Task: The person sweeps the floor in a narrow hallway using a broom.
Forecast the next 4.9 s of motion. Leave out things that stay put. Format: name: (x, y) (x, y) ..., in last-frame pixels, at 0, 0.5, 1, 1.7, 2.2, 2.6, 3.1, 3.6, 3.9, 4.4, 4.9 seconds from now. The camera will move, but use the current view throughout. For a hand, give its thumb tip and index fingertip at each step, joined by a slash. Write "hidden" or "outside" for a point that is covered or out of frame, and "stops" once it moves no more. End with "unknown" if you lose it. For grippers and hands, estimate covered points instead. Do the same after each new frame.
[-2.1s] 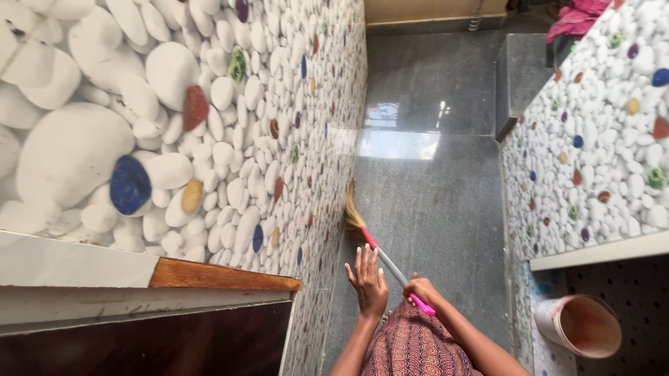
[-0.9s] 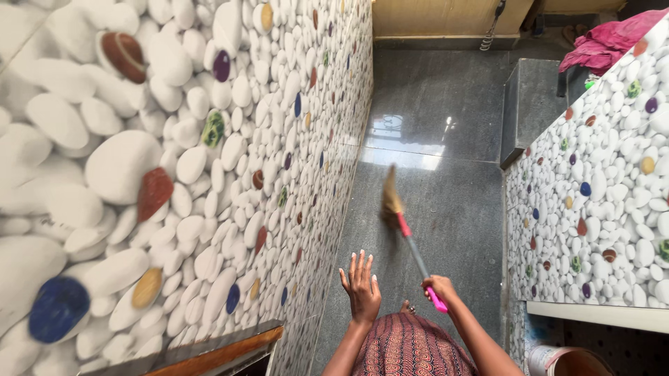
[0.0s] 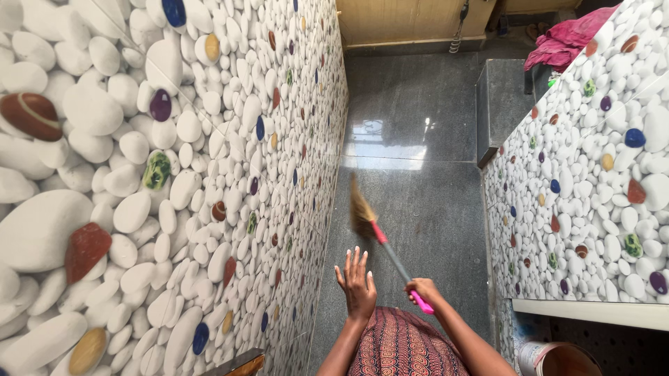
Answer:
grass broom with pink and grey handle: (385, 244) (403, 234) (411, 280) (426, 300) (404, 258) (442, 269) (447, 288) (461, 259) (474, 282) (451, 242) (453, 265)
left hand: (368, 274)/(365, 252) (378, 273)/(378, 252) (389, 289)/(394, 267) (379, 301)/(384, 280) (376, 299)/(380, 277) (386, 296)/(392, 275) (397, 297)/(404, 277) (400, 292)/(407, 270) (404, 291)/(409, 270) (403, 288)/(408, 267) (401, 288)/(403, 265)
right hand: (401, 285)/(400, 285) (414, 293)/(416, 287) (422, 334)/(425, 335) (403, 321)/(402, 319) (395, 282)/(397, 286) (419, 323)/(419, 322) (418, 325)/(421, 324) (448, 326)/(455, 314) (445, 322)/(448, 324) (441, 307)/(446, 297) (441, 317)/(446, 317)

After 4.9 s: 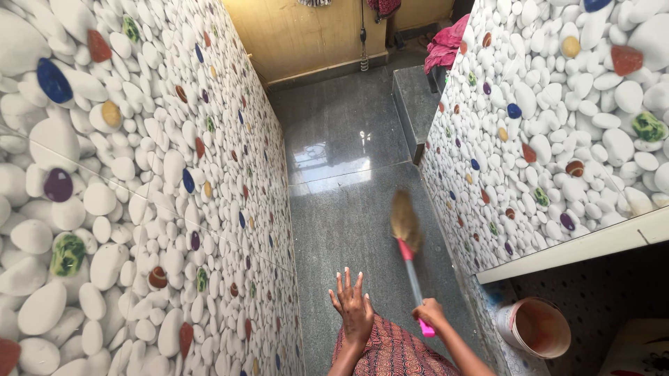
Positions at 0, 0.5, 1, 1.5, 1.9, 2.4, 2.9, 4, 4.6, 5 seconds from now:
grass broom with pink and grey handle: (409, 261) (409, 222) (397, 217) (418, 208) (383, 207) (411, 246) (350, 219) (338, 193) (332, 212) (323, 187)
left hand: (365, 297)/(360, 275) (359, 283)/(353, 261) (355, 261)/(349, 239) (350, 247)/(345, 227) (349, 248)/(345, 228) (345, 261)/(340, 240) (331, 261)/(322, 241) (327, 229)/(320, 210) (313, 225)/(302, 209) (312, 231)/(299, 219)
right hand: (411, 313)/(415, 312) (414, 277)/(418, 271) (408, 266)/(411, 262) (410, 249)/(414, 249) (396, 254)/(399, 244) (383, 274)/(384, 276) (343, 250)/(345, 252) (351, 234)/(351, 235) (330, 229)/(331, 230) (336, 216)/(337, 217)

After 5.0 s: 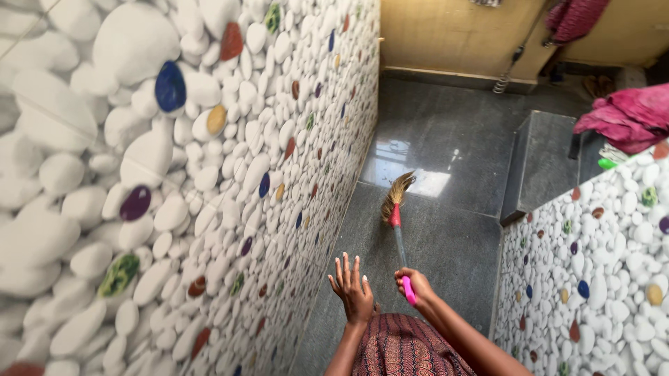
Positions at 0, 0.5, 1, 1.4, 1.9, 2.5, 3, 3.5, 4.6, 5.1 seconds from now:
grass broom with pink and grey handle: (397, 231) (367, 288) (394, 288) (430, 250) (383, 269) (440, 239) (391, 235) (424, 213) (417, 191) (380, 196)
left hand: (363, 277)/(356, 257) (370, 287)/(360, 268) (386, 293)/(376, 274) (388, 298)/(379, 278) (391, 297)/(382, 276) (393, 294)/(385, 274) (393, 280)/(385, 259) (378, 257)/(371, 237) (357, 227)/(353, 207) (358, 221)/(356, 201)
right hand: (395, 270)/(395, 271) (403, 327)/(403, 329) (428, 301)/(427, 305) (448, 285)/(448, 287) (418, 311)/(417, 309) (455, 282)/(456, 282) (424, 282)/(420, 275) (435, 252)/(436, 254) (417, 229)/(417, 231) (392, 229)/(392, 229)

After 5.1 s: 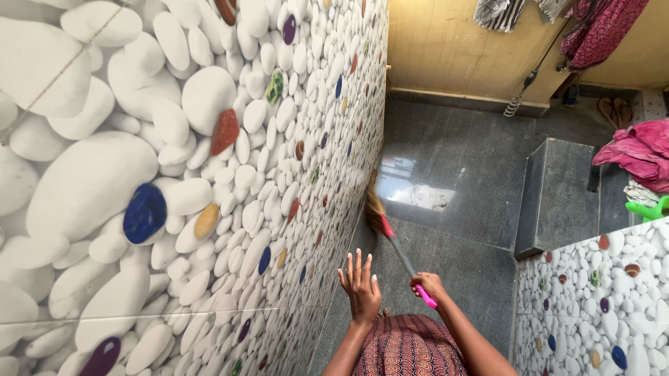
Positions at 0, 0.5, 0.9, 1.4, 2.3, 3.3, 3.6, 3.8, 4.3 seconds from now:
grass broom with pink and grey handle: (393, 239) (430, 226) (391, 225) (447, 210) (446, 192) (456, 191) (477, 185) (449, 177) (460, 178)
left hand: (372, 276)/(369, 255) (375, 271)/(373, 250) (385, 261)/(384, 240) (387, 240)/(388, 219) (400, 220)/(401, 201) (418, 212)/(421, 192) (425, 207)/(428, 188) (432, 199)/(438, 179) (444, 176)/(451, 158)
right hand: (407, 277)/(407, 276) (428, 265)/(428, 265) (407, 264)/(406, 262) (440, 248)/(441, 251) (447, 224)/(446, 227) (464, 228)/(462, 231) (465, 226)/(467, 230) (455, 225)/(455, 219) (469, 215)/(467, 216)

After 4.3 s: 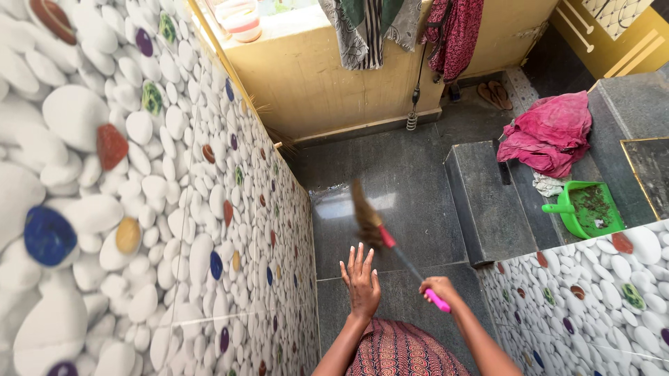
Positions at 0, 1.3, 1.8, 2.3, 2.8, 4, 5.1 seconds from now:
grass broom with pink and grey handle: (393, 247) (427, 219) (428, 253) (431, 274) (395, 291) (402, 304) (397, 254)
left hand: (373, 271)/(372, 250) (379, 253)/(381, 232) (380, 272)/(383, 250) (381, 298)/(385, 278) (381, 318)/(385, 296) (397, 315)/(405, 295) (386, 264)/(390, 243)
right hand: (417, 284)/(417, 285) (425, 245)/(425, 249) (431, 271)/(428, 275) (428, 302)/(427, 305) (391, 345)/(393, 341) (405, 358)/(406, 350) (403, 300)/(406, 293)

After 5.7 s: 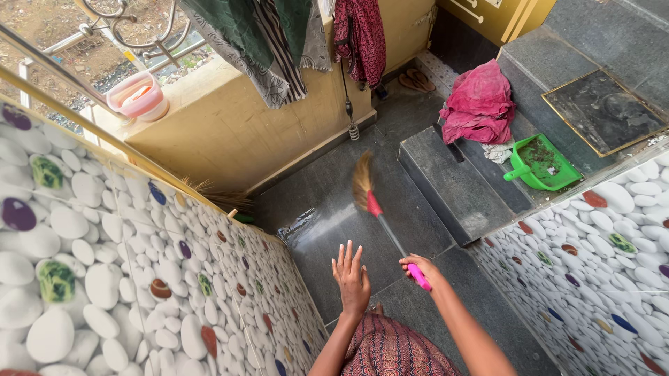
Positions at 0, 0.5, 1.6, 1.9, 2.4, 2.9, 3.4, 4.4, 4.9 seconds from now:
grass broom with pink and grey handle: (379, 217) (389, 223) (452, 298) (445, 304) (437, 308) (413, 319) (385, 362) (372, 359) (420, 285)
left hand: (363, 267)/(361, 247) (368, 263)/(366, 244) (414, 342)/(413, 320) (415, 358)/(413, 336) (408, 369)/(406, 347) (393, 375)/(386, 354) outside/(373, 360) (372, 366)/(363, 346) (359, 365)/(348, 346)
right hand: (398, 257)/(402, 255) (404, 250)/(399, 252) (455, 324)/(461, 330) (443, 348)/(445, 352) (440, 345)/(444, 350) outside outside outside (426, 330)/(432, 332)

